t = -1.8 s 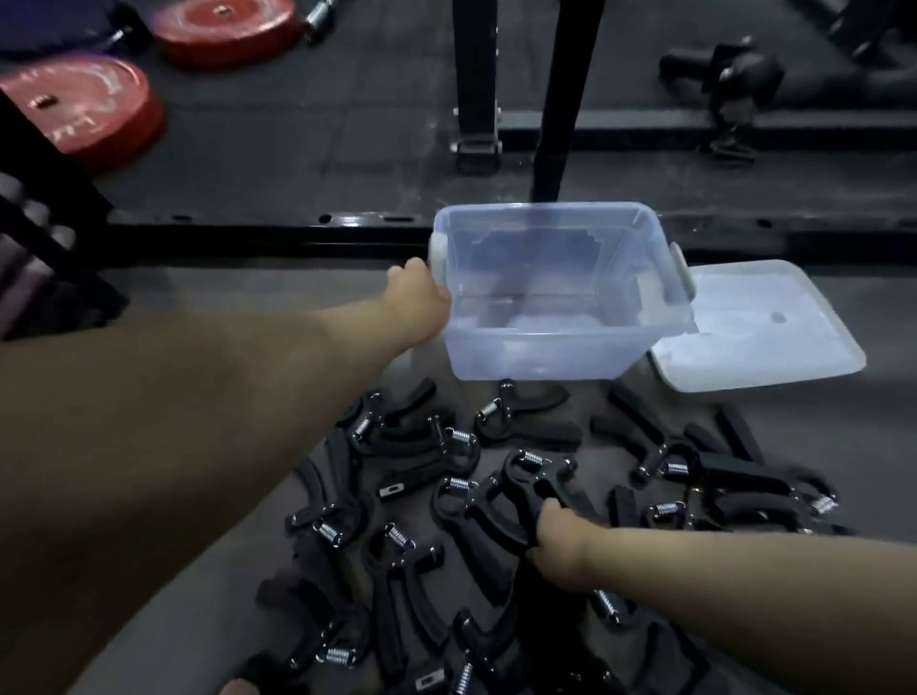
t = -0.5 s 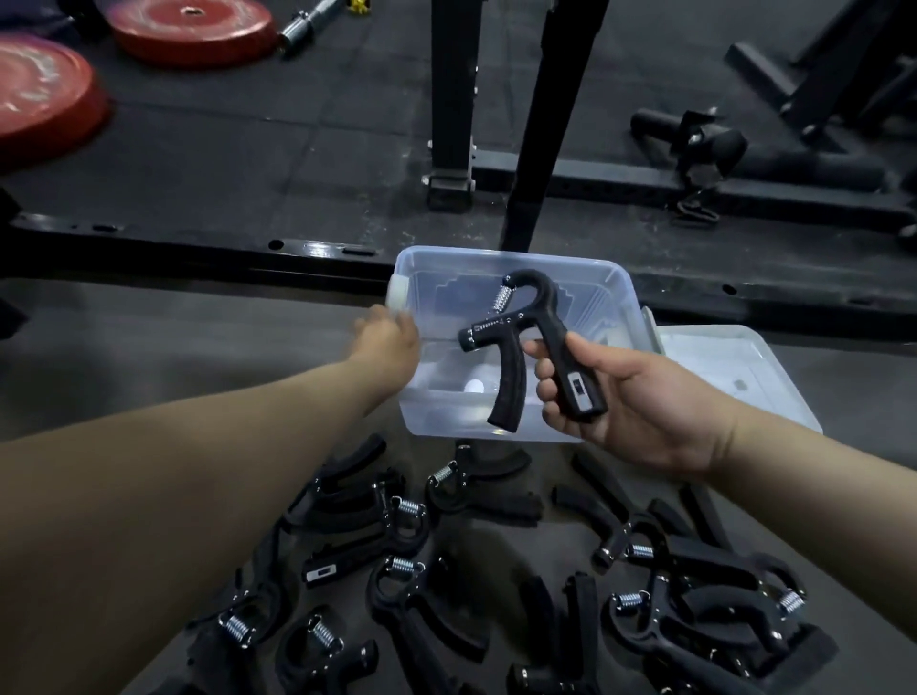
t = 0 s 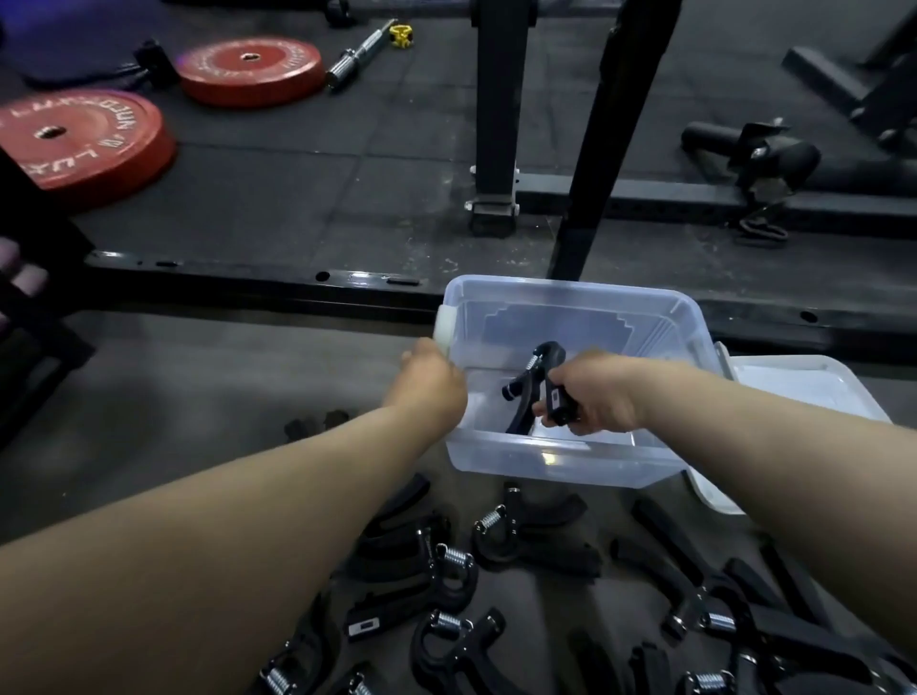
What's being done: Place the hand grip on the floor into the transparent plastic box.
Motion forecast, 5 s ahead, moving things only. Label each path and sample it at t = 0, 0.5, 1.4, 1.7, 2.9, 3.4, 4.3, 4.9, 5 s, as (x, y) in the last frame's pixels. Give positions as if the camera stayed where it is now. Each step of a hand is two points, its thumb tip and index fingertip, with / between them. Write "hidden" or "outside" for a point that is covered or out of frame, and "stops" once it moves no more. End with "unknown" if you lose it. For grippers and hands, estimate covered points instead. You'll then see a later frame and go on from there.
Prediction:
black hand grip: (542, 384) (498, 394) stops
black hand grip: (527, 530) (527, 530) (527, 530) (527, 530) (518, 556) (530, 571) (545, 572) (544, 389) (531, 395)
left hand: (447, 360)/(433, 359) (444, 362)/(433, 356) (451, 371)/(436, 366) (444, 366)/(432, 375) (444, 401)/(429, 379) (441, 399)/(428, 377) (444, 370)/(431, 358) (446, 374)/(436, 362) (451, 377)/(437, 361)
right hand: (566, 382)/(543, 397) (515, 408)/(509, 403) (530, 425)/(516, 423) (518, 432)/(506, 423) (548, 646)/(539, 562) (565, 596)/(551, 593) (591, 604)/(579, 584) (559, 404)/(563, 415) (547, 411)/(548, 416)

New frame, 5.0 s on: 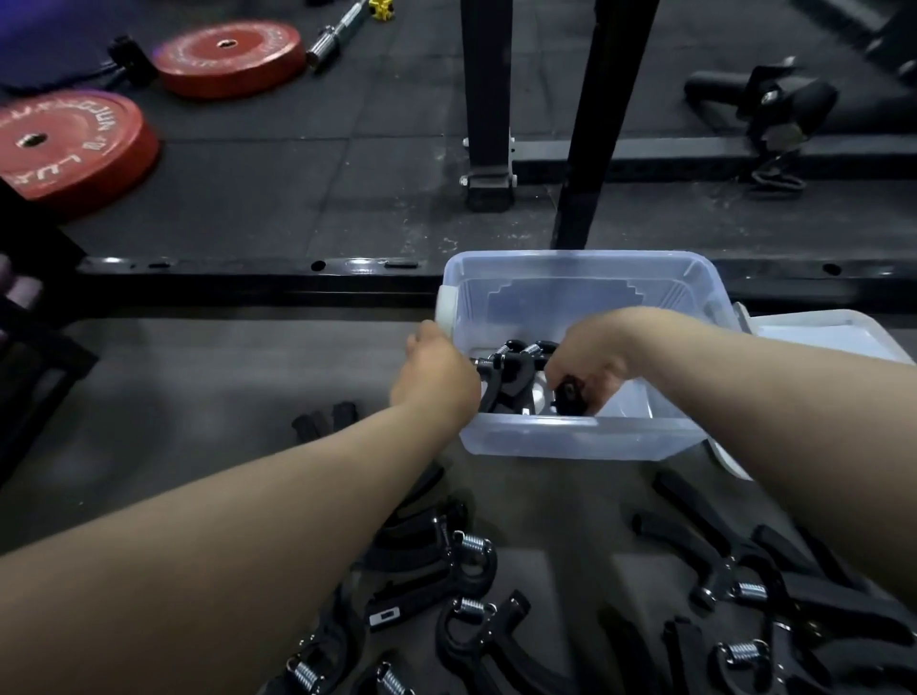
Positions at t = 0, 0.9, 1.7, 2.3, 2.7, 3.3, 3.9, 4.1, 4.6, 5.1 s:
black hand grip: (542, 373) (500, 372) hidden hidden hidden (502, 374) (512, 380) stops
black hand grip: (708, 556) (708, 556) (708, 556) (708, 556) (708, 556) (708, 556) (708, 556) (708, 556) (712, 558) (649, 567)
left hand: (456, 360)/(440, 344) (448, 356)/(437, 337) (452, 365)/(443, 341) (447, 370)/(441, 352) (447, 370)/(442, 357) (449, 363)/(440, 355) (444, 356)/(444, 313) (450, 370)/(442, 318) (450, 368)/(439, 334) (447, 369)/(434, 326)
right hand: (559, 387)/(560, 393) (501, 399)/(518, 405) unknown

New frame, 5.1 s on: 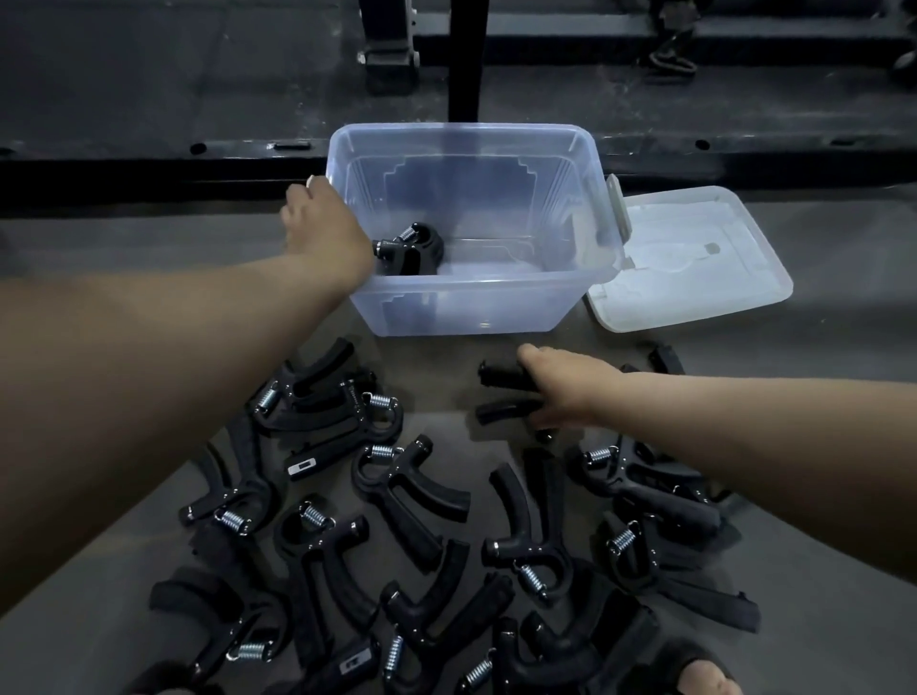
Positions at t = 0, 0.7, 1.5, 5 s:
black hand grip: (527, 398) (507, 422) (444, 422) (460, 252)
left hand: (336, 236)/(320, 193) (342, 241)/(322, 188) (346, 243)/(319, 185) (355, 237)/(315, 170)
right hand: (531, 422)/(531, 376) (514, 417)/(542, 394) (441, 417)/(447, 418) (488, 262)/(493, 254)

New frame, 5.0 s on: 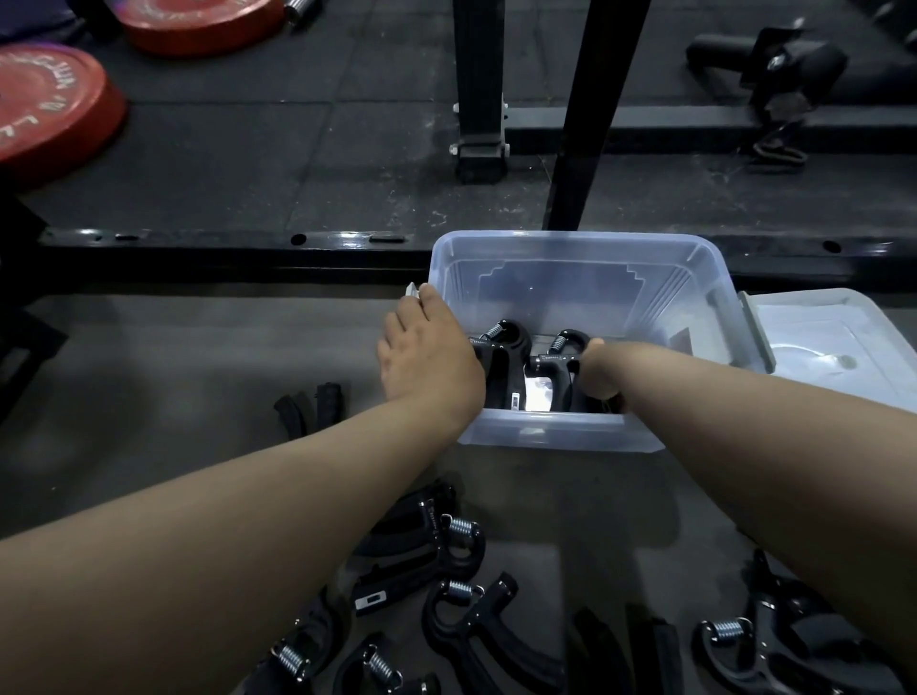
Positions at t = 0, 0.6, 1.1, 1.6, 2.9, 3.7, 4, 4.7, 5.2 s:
black hand grip: (563, 370) (578, 402) (578, 402) (578, 402) (578, 402) (578, 402) (578, 402) hidden hidden
black hand grip: (630, 656) (630, 656) (630, 656) (593, 562) (595, 326) (597, 369) (588, 378) (568, 386) (563, 388)
left hand: (452, 350)/(417, 282) (453, 353)/(413, 283) (442, 367)/(411, 289) (439, 364)/(409, 289) (449, 354)/(424, 287) (445, 365)/(422, 289) (443, 369)/(421, 293) (447, 372)/(420, 291) (454, 375)/(421, 294)
right hand: (586, 373)/(589, 359) (595, 358)/(590, 367) outside/(602, 648) (639, 625)/(637, 570) (617, 342)/(609, 340) (617, 388)/(600, 388) (596, 400)/(587, 403) (580, 393)/(593, 400) (589, 396)/(592, 408)

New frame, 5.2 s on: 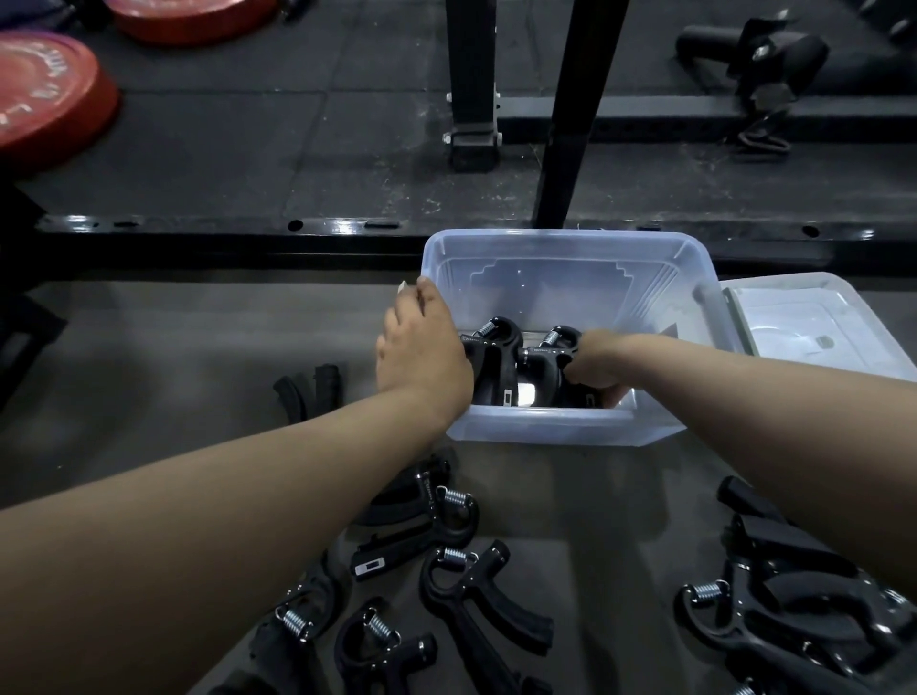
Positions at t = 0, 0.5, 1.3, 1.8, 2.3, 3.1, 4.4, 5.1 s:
black hand grip: (553, 367) (556, 363) (558, 363) (568, 382) (634, 449) stops
black hand grip: (817, 573) (817, 573) (817, 573) (817, 573) (817, 573) (824, 603) (750, 604) (662, 517)
transparent plastic box: (575, 335) (575, 335) (575, 335) (575, 335) (575, 335) (587, 375) (606, 376) (623, 380)
left hand: (448, 351)/(416, 273) (429, 345)/(418, 268) (436, 349)/(421, 270) (429, 353)/(425, 279) (437, 364)/(423, 288) (429, 386)/(425, 305) (446, 384)/(440, 311) (471, 392)/(464, 309)
right hand: (578, 373)/(580, 384) (584, 368)/(589, 379) (573, 377)/(571, 380) (589, 390)/(599, 409) (646, 395)/(634, 395) (808, 640)/(769, 576) (781, 676)/(736, 573) (655, 479)/(649, 491)

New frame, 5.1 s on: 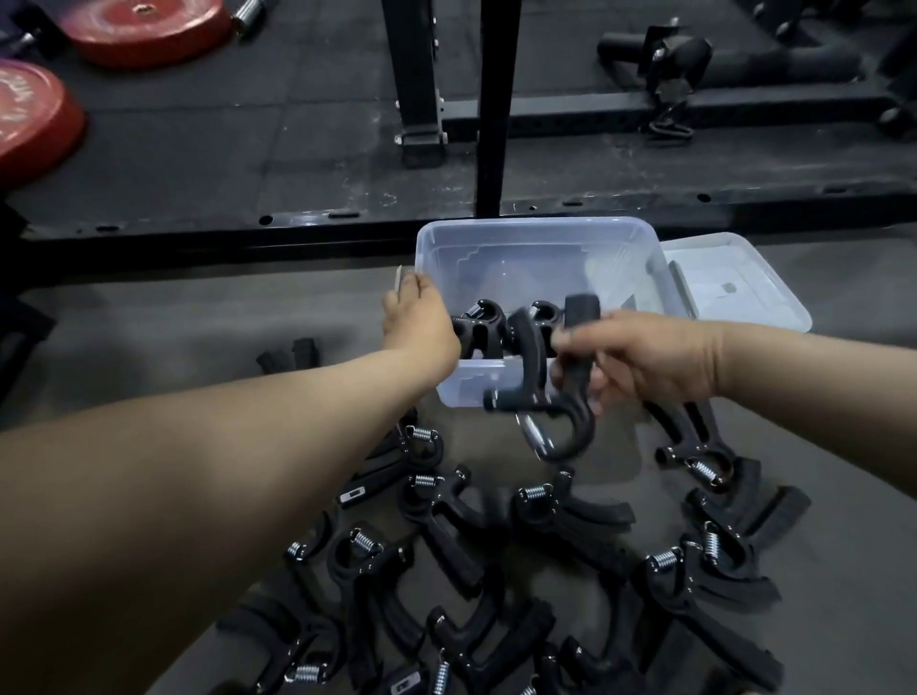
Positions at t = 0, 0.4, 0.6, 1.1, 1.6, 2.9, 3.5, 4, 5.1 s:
black hand grip: (556, 384) (556, 287) (543, 303) (497, 311) (482, 318) (478, 322) stops
left hand: (424, 332)/(414, 268) (429, 324)/(420, 278) (433, 320)/(418, 273) (443, 327)/(413, 259) (444, 322)/(415, 261) (431, 323)/(414, 255) stops
right hand: (547, 356)/(547, 369) (573, 261)/(573, 278) (563, 273)/(561, 293) (505, 324)/(502, 326) (484, 327)/(507, 311) (496, 329)/(491, 338) (550, 346)/(551, 346) (479, 359)/(485, 359) (551, 349)/(553, 350)

